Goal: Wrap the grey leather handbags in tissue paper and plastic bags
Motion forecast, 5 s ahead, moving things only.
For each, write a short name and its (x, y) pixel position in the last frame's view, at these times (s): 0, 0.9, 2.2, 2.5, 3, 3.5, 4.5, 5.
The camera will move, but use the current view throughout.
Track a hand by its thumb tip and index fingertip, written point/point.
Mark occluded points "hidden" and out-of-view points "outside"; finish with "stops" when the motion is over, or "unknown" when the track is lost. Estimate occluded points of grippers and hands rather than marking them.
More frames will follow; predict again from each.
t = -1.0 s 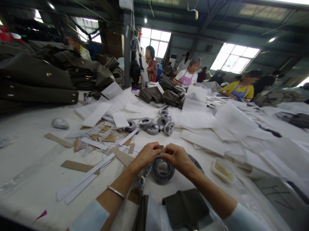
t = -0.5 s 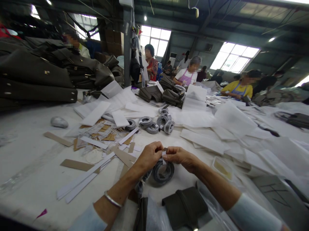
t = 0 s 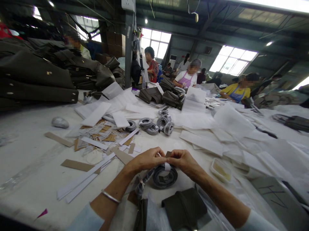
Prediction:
coiled grey strap: (165, 175) (164, 174) (166, 170) (167, 170) (165, 169) (168, 172) (165, 171) (165, 170)
left hand: (166, 160)/(164, 159) (166, 162)/(165, 160) (170, 159)/(164, 162) (172, 160)/(166, 163) (169, 156)/(163, 160) (166, 161)/(165, 159) (166, 159)/(165, 156) (166, 158)/(164, 156)
right hand: (165, 159)/(169, 163) (170, 164)/(163, 163) outside outside outside (297, 224)/(294, 218) (167, 159)/(173, 161) (167, 161)/(164, 155)

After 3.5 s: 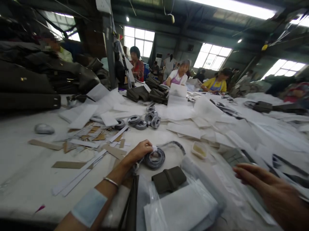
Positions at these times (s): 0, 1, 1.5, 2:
left hand: (153, 150)/(152, 148) (153, 148)/(152, 146) (153, 147)/(151, 146) (150, 143)/(149, 144)
right hand: (239, 173)/(239, 170) (153, 147)/(159, 149) (154, 149)/(151, 145) (156, 149)/(153, 142)

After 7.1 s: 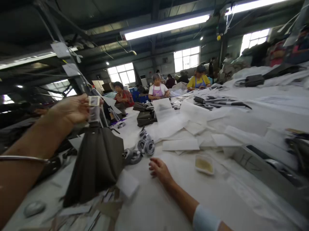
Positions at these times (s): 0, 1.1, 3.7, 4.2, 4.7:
grey leather handbag: (97, 164) (155, 193) (165, 213) (168, 210) (166, 220)
left hand: (86, 96)/(100, 99) outside/(165, 201) unknown
right hand: (149, 162)/(148, 162) (176, 185)/(173, 180) outside outside outside

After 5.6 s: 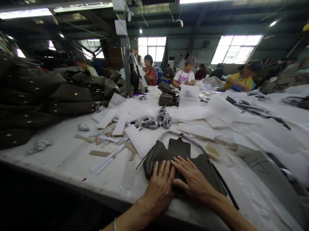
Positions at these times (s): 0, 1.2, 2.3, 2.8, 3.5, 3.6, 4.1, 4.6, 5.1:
grey leather handbag: (180, 167) (176, 164) (176, 154) (176, 162) (176, 167) stops
white tissue paper sheet: hidden hidden (191, 130) (193, 124) (176, 161) (176, 161) (176, 159) (178, 160) (178, 162)
left hand: (177, 191)/(176, 168) (164, 173)/(162, 153) (180, 157)/(184, 154) (172, 175)/(176, 171) (170, 182)/(173, 180) (169, 182)/(172, 181) (178, 181)/(184, 179) (177, 169)/(180, 166) (176, 168)/(176, 172)
right hand: (173, 181)/(170, 162) (166, 185)/(163, 162) (190, 119)/(186, 118) (189, 115)/(191, 118) (182, 190)/(174, 170) (182, 187)/(174, 172) (180, 183)/(174, 177) (184, 173)/(180, 170) (183, 173)/(183, 178)

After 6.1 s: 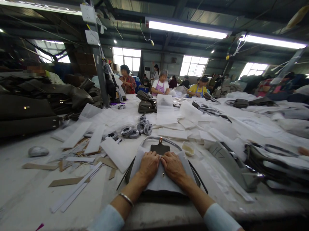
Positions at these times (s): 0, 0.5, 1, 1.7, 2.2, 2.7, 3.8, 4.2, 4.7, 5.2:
white tissue paper sheet: (162, 173) (162, 174) (162, 173) (162, 176) (161, 176) (161, 175) (157, 173) (155, 170) stops
left hand: (158, 160)/(158, 161) (158, 155)/(156, 159) (158, 155)/(155, 156) (149, 156)/(156, 154) (158, 163)/(161, 170) (164, 177)/(166, 180) (163, 194)/(166, 182) (160, 192)/(166, 181) (160, 189)/(165, 181) (159, 192)/(168, 185)
right hand: (162, 158)/(162, 162) (162, 155)/(163, 160) (162, 153)/(168, 143) (164, 148)/(167, 157) (161, 157)/(160, 156) (160, 159)/(158, 156) (163, 175)/(163, 181) (165, 175)/(163, 179) (161, 175)/(160, 175) (161, 174)/(162, 174)

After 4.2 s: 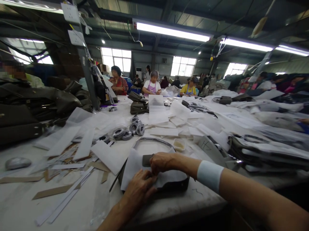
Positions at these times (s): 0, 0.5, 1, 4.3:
white tissue paper sheet: (147, 168) (147, 169) (147, 169) (155, 163)
left hand: (153, 189)/(158, 178) (153, 186)/(158, 178) (152, 189)/(160, 181) (152, 178)/(160, 179)
right hand: (157, 172)/(156, 176) (154, 172)/(153, 173) (154, 172)/(154, 171) outside/(240, 218)

